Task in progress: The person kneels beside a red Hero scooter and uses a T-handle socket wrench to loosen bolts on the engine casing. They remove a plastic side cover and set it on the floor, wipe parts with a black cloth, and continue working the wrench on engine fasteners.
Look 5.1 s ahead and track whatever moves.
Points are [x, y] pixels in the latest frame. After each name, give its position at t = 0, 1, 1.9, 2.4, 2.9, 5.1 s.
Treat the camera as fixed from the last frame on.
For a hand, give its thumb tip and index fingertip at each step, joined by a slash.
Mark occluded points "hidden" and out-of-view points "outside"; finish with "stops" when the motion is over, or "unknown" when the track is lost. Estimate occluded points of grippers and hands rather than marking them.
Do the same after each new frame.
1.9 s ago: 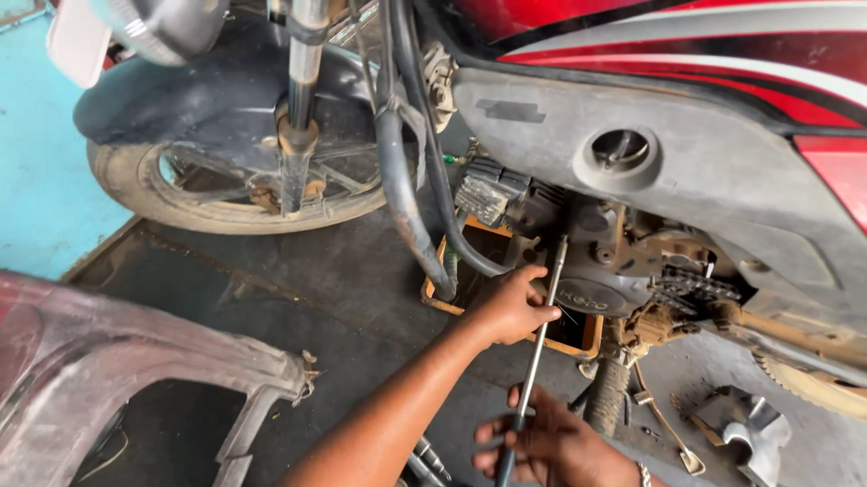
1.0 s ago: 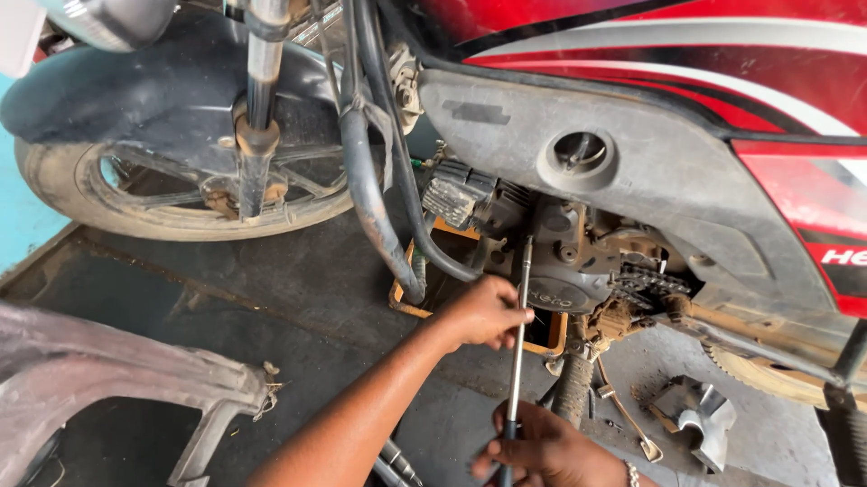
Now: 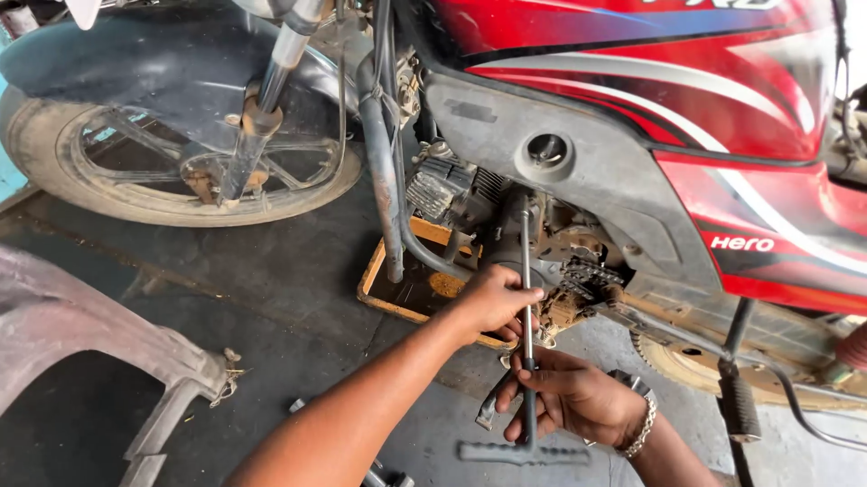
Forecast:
T-handle socket wrench: [527, 338] [525, 328] [526, 316] [550, 314] [575, 305] [505, 308]
left hand: [542, 293]/[536, 306] [542, 279]/[529, 262] [502, 426]/[496, 421] [534, 422]/[520, 414] [575, 419]/[561, 417] [473, 466]/[441, 432]
right hand: [526, 373]/[515, 372] [508, 429]/[524, 449] [523, 426]/[546, 441] [569, 421]/[562, 411] unknown

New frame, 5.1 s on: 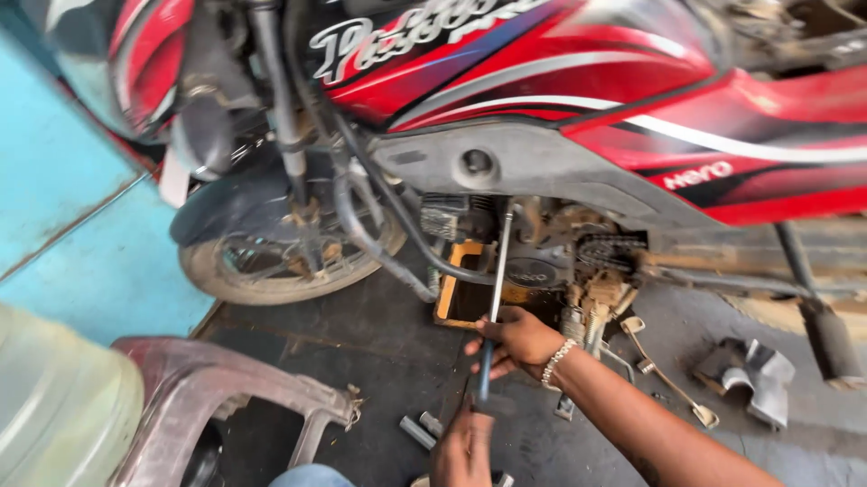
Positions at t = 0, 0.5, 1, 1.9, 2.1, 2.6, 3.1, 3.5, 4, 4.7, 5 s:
T-handle socket wrench: [494, 308] [494, 307] [493, 302] [451, 273] [456, 289] [481, 298] [473, 289] [472, 289] [483, 292] [483, 304] [493, 310]
left hand: [491, 447]/[468, 423] [504, 440]/[470, 412] [483, 475]/[465, 440] [495, 390]/[493, 381] [488, 389]/[491, 381] [498, 341]/[491, 337] [524, 285]/[514, 258] [522, 282]/[511, 254] [526, 263]/[515, 235] [531, 256]/[514, 228] [532, 253]/[516, 226]
right hand: [481, 324]/[482, 327] [471, 332]/[484, 331] [484, 339]/[482, 333] [479, 337]/[477, 343] [478, 342]/[481, 348] [508, 339]/[512, 354] [511, 345]/[511, 351] [521, 351]/[518, 357] [492, 361]/[491, 356] [468, 332]/[474, 345] [472, 342]/[481, 341]

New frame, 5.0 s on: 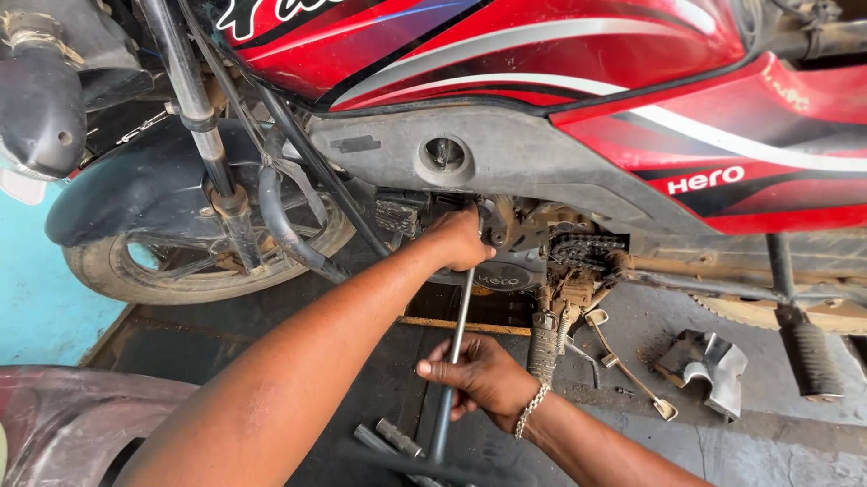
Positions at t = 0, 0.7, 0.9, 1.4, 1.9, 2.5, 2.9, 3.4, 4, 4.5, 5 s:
T-handle socket wrench: [457, 341] [470, 368] [477, 372] [471, 413] [447, 422] stops
small metal bolt: hidden hidden hidden hidden hidden hidden hidden [454, 246] [468, 322] [482, 351] [494, 376]
left hand: [493, 252]/[473, 219] [481, 202]/[471, 222] [486, 200]/[467, 217] [469, 205]/[450, 201] [491, 207]/[474, 236] [488, 206]/[476, 235] [488, 205]/[479, 217] [473, 231]/[464, 243] [463, 301]/[473, 317] [481, 387]/[477, 390] [474, 358]/[463, 354]
right hand: [428, 369]/[438, 363] [448, 427]/[466, 440] [461, 439]/[481, 453] [480, 483]/outside [482, 386]/[501, 391] [534, 269]/[544, 262] [540, 272]/[553, 263] [521, 286]/[520, 280] [483, 327]/[490, 315] [497, 392]/[493, 369] [524, 429]/[518, 411]

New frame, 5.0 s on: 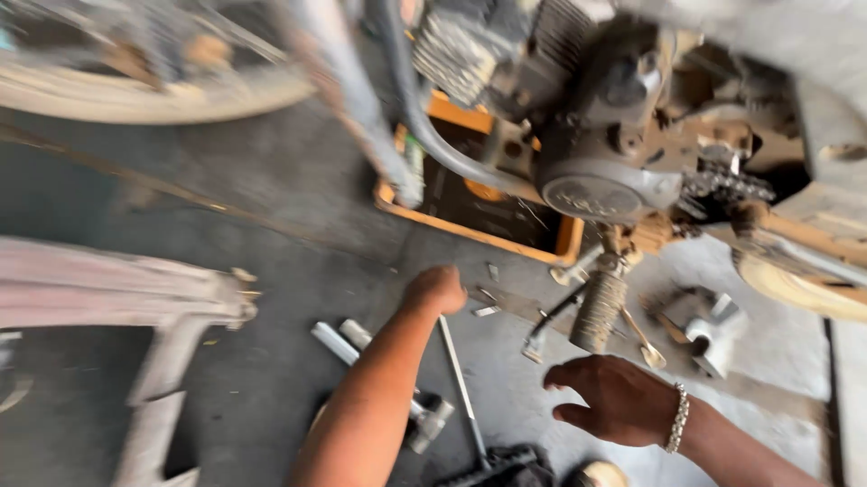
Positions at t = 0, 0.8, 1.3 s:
left hand: [465, 288]/[450, 277] [540, 192]/[523, 184] [539, 173]/[539, 183]

